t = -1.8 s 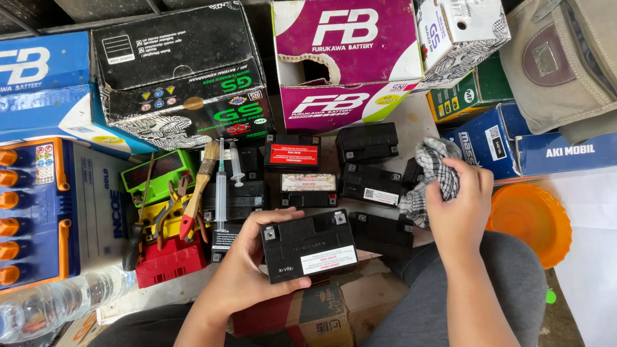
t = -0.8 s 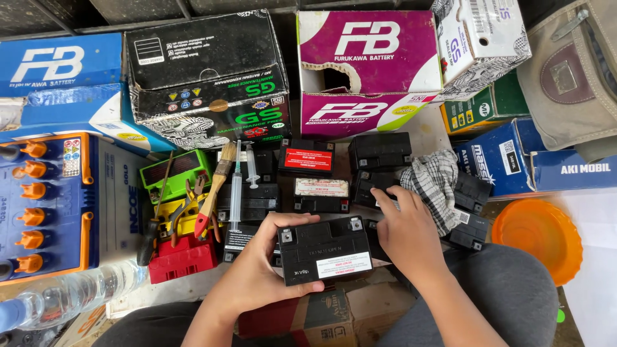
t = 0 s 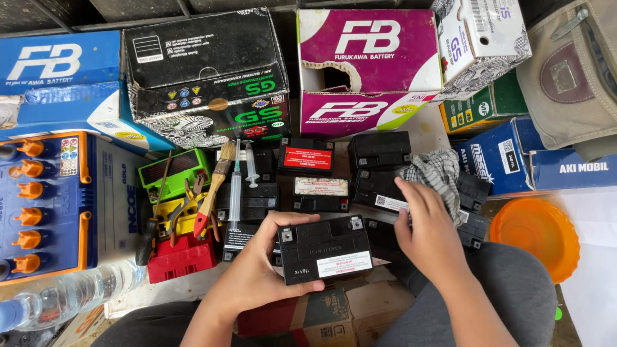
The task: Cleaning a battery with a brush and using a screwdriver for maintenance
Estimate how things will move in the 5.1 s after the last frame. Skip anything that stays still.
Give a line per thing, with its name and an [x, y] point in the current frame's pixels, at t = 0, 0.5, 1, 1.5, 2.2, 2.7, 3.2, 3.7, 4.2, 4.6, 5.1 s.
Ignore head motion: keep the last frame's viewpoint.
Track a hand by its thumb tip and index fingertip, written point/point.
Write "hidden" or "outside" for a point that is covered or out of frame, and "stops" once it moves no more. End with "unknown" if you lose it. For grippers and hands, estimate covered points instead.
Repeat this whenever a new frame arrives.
black and white checkered cloth: [436, 181] [443, 168] [432, 192] stops
wooden paintbrush with red handle tip: [214, 189] [214, 189] [214, 189] [214, 189] [214, 189] [214, 189] [214, 189] [214, 189] [214, 189] [215, 191] [195, 195]
left hand: [320, 287]/[309, 222] [322, 288]/[310, 222] [321, 288]/[310, 222] [319, 289]/[311, 221] [319, 289]/[309, 222] [319, 291]/[310, 222] [282, 303]/[272, 207] [234, 227]/[230, 204] [201, 216]/[196, 192] [208, 227]/[205, 197] [177, 249]/[170, 250]
right hand: [403, 213]/[398, 180] [425, 208]/[429, 173] [395, 221]/[371, 187] [385, 225]/[368, 187] [387, 219]/[366, 184] [380, 225]/[368, 185] [384, 217]/[370, 187] [386, 207]/[376, 184] [387, 207]/[384, 185] [389, 208]/[386, 188] [423, 246]/[462, 254]

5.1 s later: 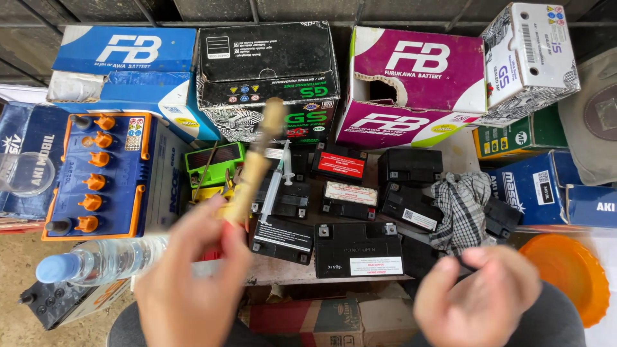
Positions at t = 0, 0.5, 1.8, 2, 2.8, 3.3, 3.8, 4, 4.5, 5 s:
wooden paintbrush with red handle tip: [251, 178] [472, 271] [412, 294] [440, 281] [390, 299] [389, 275] [439, 286] [373, 300] [378, 293] [463, 298]
left hand: [229, 225]/[225, 224] [331, 328]/[310, 258] [327, 292]/[323, 207] [323, 290]/[317, 208] [325, 282]/[330, 223] [329, 283]/[329, 222] [328, 281]/[329, 222] [324, 281]/[332, 223] [323, 282]/[332, 222] [330, 280]/[330, 223]
right hand: [458, 255]/[504, 262] [475, 273]/[468, 244] [392, 289]/[385, 281] [429, 270]/[414, 269] [373, 292]/[369, 281] [373, 269]/[373, 255] [424, 275]/[415, 270] [360, 291]/[354, 284] [364, 284]/[360, 275] [452, 284]/[443, 275]

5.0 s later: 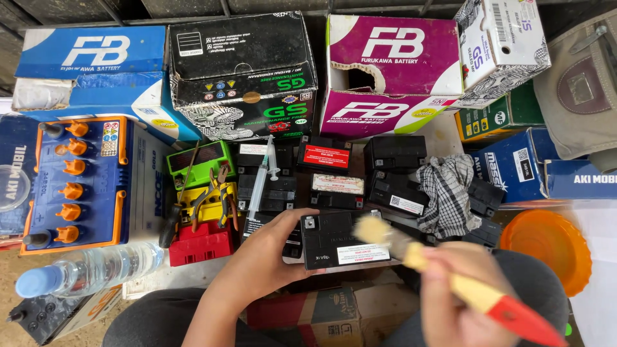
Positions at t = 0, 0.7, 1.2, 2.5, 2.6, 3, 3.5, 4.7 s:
black motorcycle battery with warning labels: [345, 239] [346, 239] [346, 240] [346, 240] [346, 238] [346, 238] [343, 215] [349, 230]
wooden paintbrush with red handle tip: [448, 277] [407, 278] [402, 274] [412, 258] [393, 286] [456, 289] [454, 271] [407, 232]
left hand: [321, 270]/[318, 214] [320, 272]/[317, 213] [318, 273]/[317, 212] [314, 274]/[316, 212] [320, 275]/[318, 209] [330, 275]/[323, 212] [332, 247]/[322, 195] [331, 223]/[317, 201]
right hand: [437, 264]/[428, 256] [397, 271]/[391, 264] [393, 270]/[388, 262] [395, 245]/[393, 237] [382, 284]/[372, 273] [463, 304]/[456, 282] [452, 273]/[448, 257] [388, 238]/[393, 217]

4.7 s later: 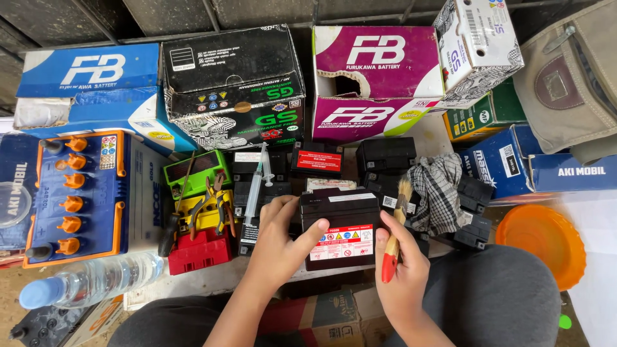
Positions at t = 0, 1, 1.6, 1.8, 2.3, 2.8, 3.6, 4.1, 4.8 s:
wooden paintbrush with red handle tip: [397, 228] [394, 225] [451, 224] [422, 220] [405, 204] [351, 223] [369, 294] [375, 293] [421, 241]
left hand: [323, 223]/[310, 203] [319, 215]/[306, 208] [322, 289]/[293, 193] [322, 280]/[297, 196] [322, 279]/[300, 198] [321, 280]/[304, 199] [316, 282]/[303, 197] [309, 277]/[297, 193] [320, 273]/[322, 213]
right hand: [379, 236]/[384, 216] [377, 234]/[377, 212] [452, 223]/[450, 198] [425, 215]/[413, 204] [398, 198]/[396, 196] [343, 220]/[341, 216] [350, 310]/[342, 285] [356, 314]/[351, 289] [412, 240]/[408, 230]

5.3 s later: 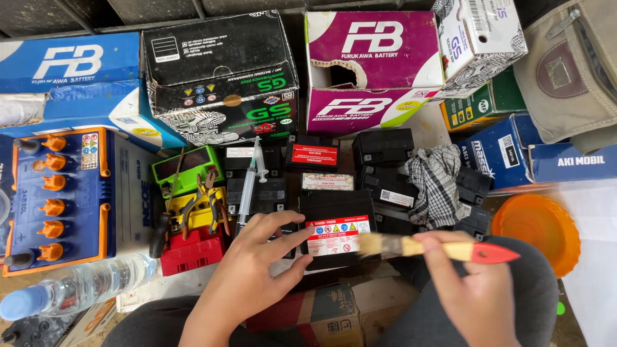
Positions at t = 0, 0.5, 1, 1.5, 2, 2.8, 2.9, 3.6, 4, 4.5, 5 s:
black motorcycle battery with warning labels: [338, 229] [339, 230] [339, 231] [339, 230] [338, 231] [340, 232] [340, 232] [340, 231] [340, 232] [350, 233] [356, 231]
wooden paintbrush with red handle tip: [436, 249] [422, 250] [378, 288] [367, 312] [455, 272] [402, 231] [429, 215] [418, 213] [424, 205] [415, 209] [451, 192]
left hand: [307, 257]/[315, 231] [303, 255]/[314, 231] [305, 253]/[314, 232] [311, 252]/[314, 236] [311, 255]/[286, 216] [311, 254]/[285, 220] [311, 253]/[286, 213] [313, 250]/[289, 196] [312, 252]/[287, 194] [367, 276]/[348, 190] [371, 272]/[388, 183]
right hand: [431, 244]/[421, 238] [417, 245]/[406, 242] [368, 284]/[364, 276] [356, 318]/[357, 306] [446, 267]/[438, 260] [396, 226]/[390, 221] [423, 206]/[419, 205] [408, 206]/[401, 200] [415, 201]/[415, 198] [413, 205]/[400, 202] [450, 187]/[438, 186]

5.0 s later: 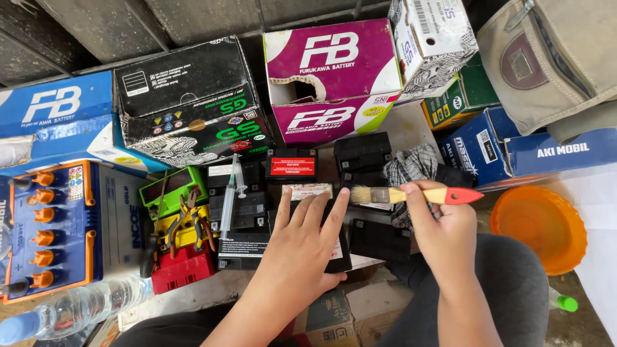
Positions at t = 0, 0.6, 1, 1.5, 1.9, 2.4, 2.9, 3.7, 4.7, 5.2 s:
black motorcycle battery with warning labels: [323, 241] [324, 239] [309, 237] [305, 240] [298, 245] [291, 244] [290, 247] [297, 242] stops
wooden paintbrush with red handle tip: [415, 196] [396, 203] [369, 201] [363, 232] [398, 227] [367, 200] [311, 252] [312, 317] [313, 274] [345, 309]
left hand: [344, 280]/[347, 192] [342, 275]/[342, 191] [330, 275]/[298, 197] [316, 286]/[268, 210] [303, 292]/[250, 196] [299, 293]/[229, 196] [301, 293]/[232, 196] [296, 295]/[265, 195] [288, 289]/[275, 203] [289, 290]/[273, 203]
right hand: [411, 191]/[402, 190] [399, 193]/[385, 196] [369, 200]/[360, 187] [352, 232]/[339, 217] [397, 231]/[391, 205] [358, 190]/[358, 189] [305, 274]/[286, 242] [309, 338]/[305, 315] [303, 280]/[299, 261] [338, 318]/[338, 297]

